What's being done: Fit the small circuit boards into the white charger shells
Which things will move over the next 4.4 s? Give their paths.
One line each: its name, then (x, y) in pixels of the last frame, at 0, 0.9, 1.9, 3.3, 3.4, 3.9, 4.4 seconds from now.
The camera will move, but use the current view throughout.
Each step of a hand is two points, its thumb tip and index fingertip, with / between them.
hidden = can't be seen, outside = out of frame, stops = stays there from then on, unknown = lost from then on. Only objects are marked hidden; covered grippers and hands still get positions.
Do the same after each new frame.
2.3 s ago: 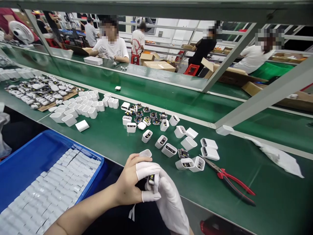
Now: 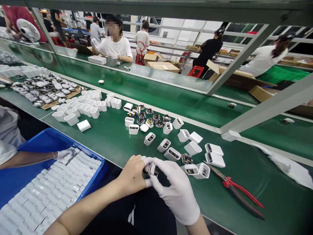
white charger shell: (151, 169) (151, 169) (152, 172) (155, 207) (154, 208) (152, 209) (150, 206)
small circuit board with white cap: (154, 170) (154, 169) (154, 172) (160, 208) (159, 208) (155, 211) hidden
left hand: (154, 178)/(154, 167) (154, 178)/(153, 166) (154, 181)/(154, 167) (168, 234)/(158, 202) outside/(159, 202) outside/(156, 204) (164, 234)/(156, 200)
right hand: (156, 172)/(150, 160) (156, 171)/(155, 157) (158, 180)/(155, 172) (157, 203)/(158, 208) (157, 202)/(156, 212) (155, 205)/(156, 209) (155, 199)/(149, 206)

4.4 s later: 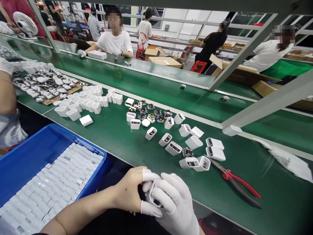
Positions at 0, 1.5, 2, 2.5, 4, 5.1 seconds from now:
white charger shell: (154, 194) (166, 156) (165, 138) stops
white charger shell: (86, 120) (86, 120) (82, 119) (134, 145) (140, 150) (140, 150)
left hand: (167, 218)/(159, 189) (116, 138)/(116, 130) (88, 120)/(84, 113) (133, 139)/(136, 141) (139, 105)/(137, 102) (175, 121)/(183, 124)
right hand: (158, 188)/(152, 194) (161, 160)/(163, 154) (159, 159)/(164, 149) (147, 160)/(150, 147) (149, 162)/(149, 149) (149, 164)/(148, 153)

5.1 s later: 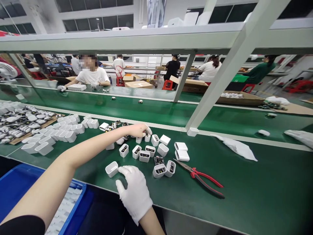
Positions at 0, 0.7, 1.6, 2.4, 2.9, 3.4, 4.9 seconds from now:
white charger shell: (112, 169) (114, 168) (115, 163) stops
small circuit board with white cap: (159, 160) (159, 160) (159, 160) (159, 160) (160, 162) (162, 158) (149, 166)
white charger shell with board inside: (124, 150) (124, 150) (124, 150) (132, 151) stops
white charger shell with board inside: (159, 171) (159, 171) (159, 171) (148, 165) (148, 162) stops
white charger shell with board inside: (170, 168) (170, 168) (170, 168) (167, 166) (180, 168) stops
left hand: (141, 134)/(150, 135) (110, 177)/(124, 158) (111, 159)/(117, 152) (135, 158)/(142, 144) (124, 160)/(128, 149) (124, 164)/(129, 148) (145, 157)/(150, 159)
right hand: (119, 181)/(118, 169) (122, 180)/(119, 167) (157, 166)/(164, 155) (152, 174)/(155, 163) (157, 163)/(164, 158) (159, 156)/(157, 157) (159, 157)/(141, 157)

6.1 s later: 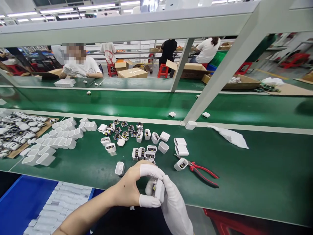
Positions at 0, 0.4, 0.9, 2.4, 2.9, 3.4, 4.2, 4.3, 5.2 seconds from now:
small circuit board with white cap: (158, 190) (166, 188) (176, 190) hidden (214, 203) (207, 202) (196, 201) (194, 200) (176, 185)
white charger shell: (163, 148) (163, 148) (163, 148) (163, 148) (163, 148) (163, 149) (163, 174) (163, 174) (165, 184)
small circuit board with white cap: (206, 115) (206, 115) hidden (179, 114) (173, 131) stops
left hand: (161, 204)/(164, 177) (172, 201)/(175, 180) (183, 209)/(180, 183) (182, 119)/(181, 115) (175, 130)/(174, 126) (160, 150)/(159, 147) (158, 181)/(172, 174) (160, 182)/(163, 175) (168, 196)/(166, 176)
right hand: (164, 174)/(155, 187) (166, 178)/(162, 185) (179, 181)/(168, 181) unknown

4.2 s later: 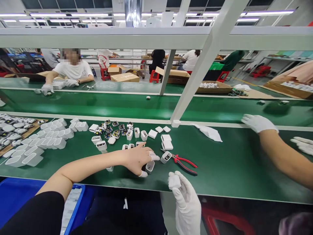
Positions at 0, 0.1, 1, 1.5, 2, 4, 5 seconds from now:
small circuit board with white cap: (174, 182) (173, 182) (160, 173) (151, 174) (151, 174) hidden hidden
white charger shell: (150, 166) (150, 166) (152, 174) (151, 177) (151, 176) (155, 182) (147, 176)
left hand: (145, 171)/(157, 164) (146, 172)/(150, 166) (153, 183)/(152, 166) (150, 183)/(149, 171) (150, 181)/(150, 170) (157, 191)/(150, 159) (146, 184)/(147, 167)
right hand: (173, 184)/(176, 173) (171, 185)/(174, 173) (160, 174)/(163, 166) (151, 178)/(152, 164) (151, 178)/(152, 165) (153, 175)/(138, 176) (150, 178)/(151, 166)

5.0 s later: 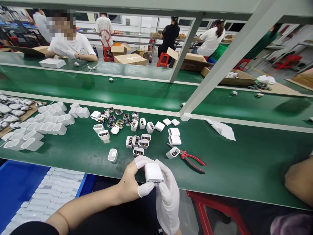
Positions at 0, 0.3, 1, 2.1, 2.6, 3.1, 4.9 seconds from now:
white charger shell: (154, 173) (156, 175) (163, 211) (159, 184) (168, 218) (157, 212) hidden
right hand: (158, 177)/(159, 163) (158, 174)/(160, 167) (160, 201)/(160, 191) (159, 193)/(162, 171) unknown

